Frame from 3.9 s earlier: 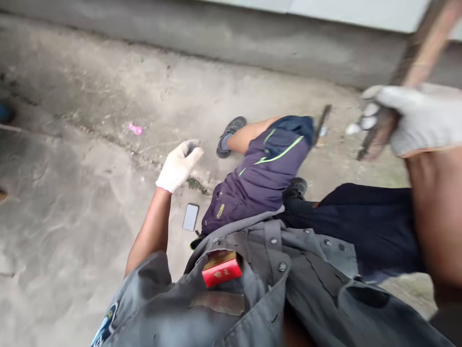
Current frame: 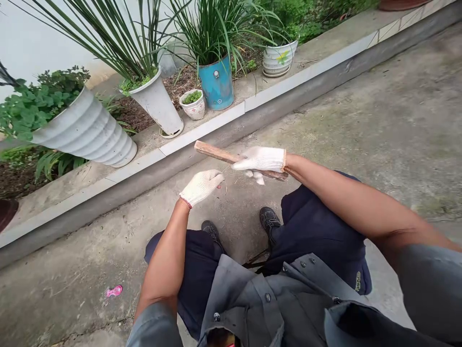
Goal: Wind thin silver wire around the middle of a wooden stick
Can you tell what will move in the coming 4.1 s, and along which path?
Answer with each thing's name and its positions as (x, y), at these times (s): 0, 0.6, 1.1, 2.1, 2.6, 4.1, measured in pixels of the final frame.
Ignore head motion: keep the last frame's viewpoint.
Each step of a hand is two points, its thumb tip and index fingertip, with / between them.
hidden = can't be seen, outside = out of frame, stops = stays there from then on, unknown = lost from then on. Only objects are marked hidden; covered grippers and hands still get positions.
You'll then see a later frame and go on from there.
long flat wooden stick: (240, 161) (242, 153) (235, 180) (257, 157) (239, 154) (216, 153)
left hand: (223, 176)/(219, 188) (210, 179)/(212, 180) (209, 173)/(209, 177) (219, 191)/(212, 200) (193, 174)/(199, 174) (214, 172)/(212, 182)
right hand: (230, 172)/(242, 170) (244, 163)/(246, 158) (242, 184)/(242, 181) (260, 165)/(253, 160) (243, 161)/(238, 155) (220, 163)/(224, 156)

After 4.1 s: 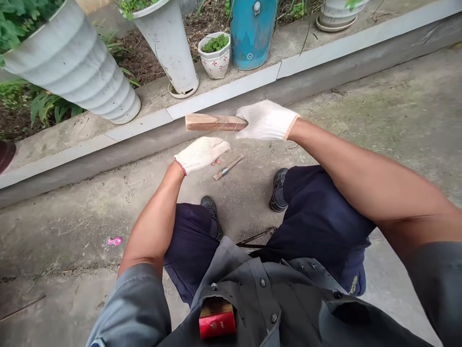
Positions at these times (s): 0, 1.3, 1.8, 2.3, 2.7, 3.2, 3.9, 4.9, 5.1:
long flat wooden stick: (235, 123) (257, 141) (236, 120) (258, 141) (237, 119) (255, 148) (263, 109) (244, 103) (278, 108)
left hand: (229, 147)/(224, 158) (224, 151)/(219, 161) (229, 148)/(225, 159) (227, 155)/(220, 164) (232, 152)/(230, 161) (228, 154)/(224, 159) (237, 152)/(238, 156) (250, 152)/(252, 165) (247, 157)/(245, 167)
right hand: (237, 137)/(243, 129) (255, 152)/(254, 150) (239, 131)/(245, 123) (256, 150)/(255, 150) (242, 131)/(247, 125) (261, 154)/(262, 152) (248, 117)/(251, 114) (247, 116)/(252, 110) (259, 120)/(268, 122)

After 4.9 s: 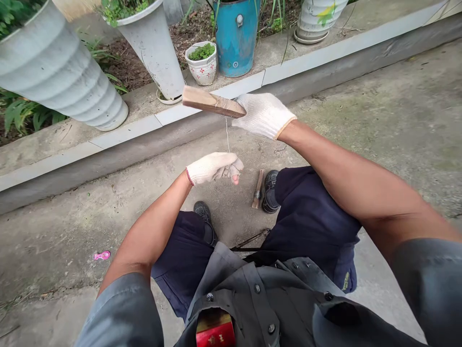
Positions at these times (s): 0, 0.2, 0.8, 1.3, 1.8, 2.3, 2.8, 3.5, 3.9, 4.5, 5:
long flat wooden stick: (231, 109) (264, 113) (231, 111) (247, 148) (257, 111) (237, 142) (256, 126) (245, 119) (247, 159) (256, 128) (227, 141)
left hand: (239, 156)/(242, 169) (237, 161)/(235, 171) (237, 161)/(237, 170) (220, 156)/(216, 165) (236, 168)/(238, 173) (221, 158)/(218, 167) (214, 160)/(211, 171) (226, 166)/(223, 177) (217, 165)/(208, 174) (219, 166)/(219, 174) (224, 157)/(223, 167)
right hand: (235, 121)/(239, 116) (247, 125)/(256, 126) (234, 125)/(236, 118) (254, 150)/(253, 152) (248, 115)/(251, 118) (241, 149)/(241, 146) (240, 137)/(245, 138) (235, 128)/(238, 125) (254, 163)/(253, 164) (246, 136)/(251, 137) (232, 151)/(233, 147)

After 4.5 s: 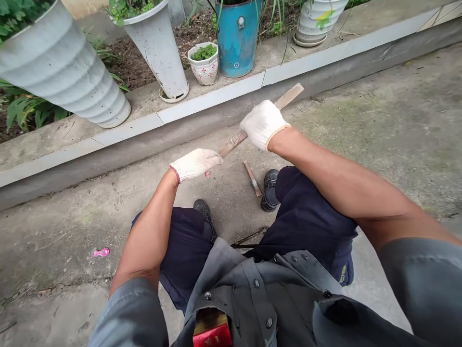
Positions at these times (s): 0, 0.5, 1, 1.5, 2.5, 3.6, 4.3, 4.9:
long flat wooden stick: (256, 125) (228, 137) (256, 133) (225, 111) (223, 112) (248, 108) (227, 126) (262, 126)
left hand: (220, 161)/(220, 170) (225, 152)/(224, 163) (213, 154)/(213, 162) (225, 149)/(226, 162) (225, 149)/(231, 157) (227, 155)/(231, 160) (229, 144)/(235, 149) (220, 153)/(219, 161)
right hand: (247, 133)/(252, 134) (233, 147)/(233, 143) (255, 142)/(256, 143) (227, 123)/(229, 117) (225, 126)/(229, 120) (237, 111)/(236, 110) (232, 138)/(237, 133) (251, 138)/(255, 140)

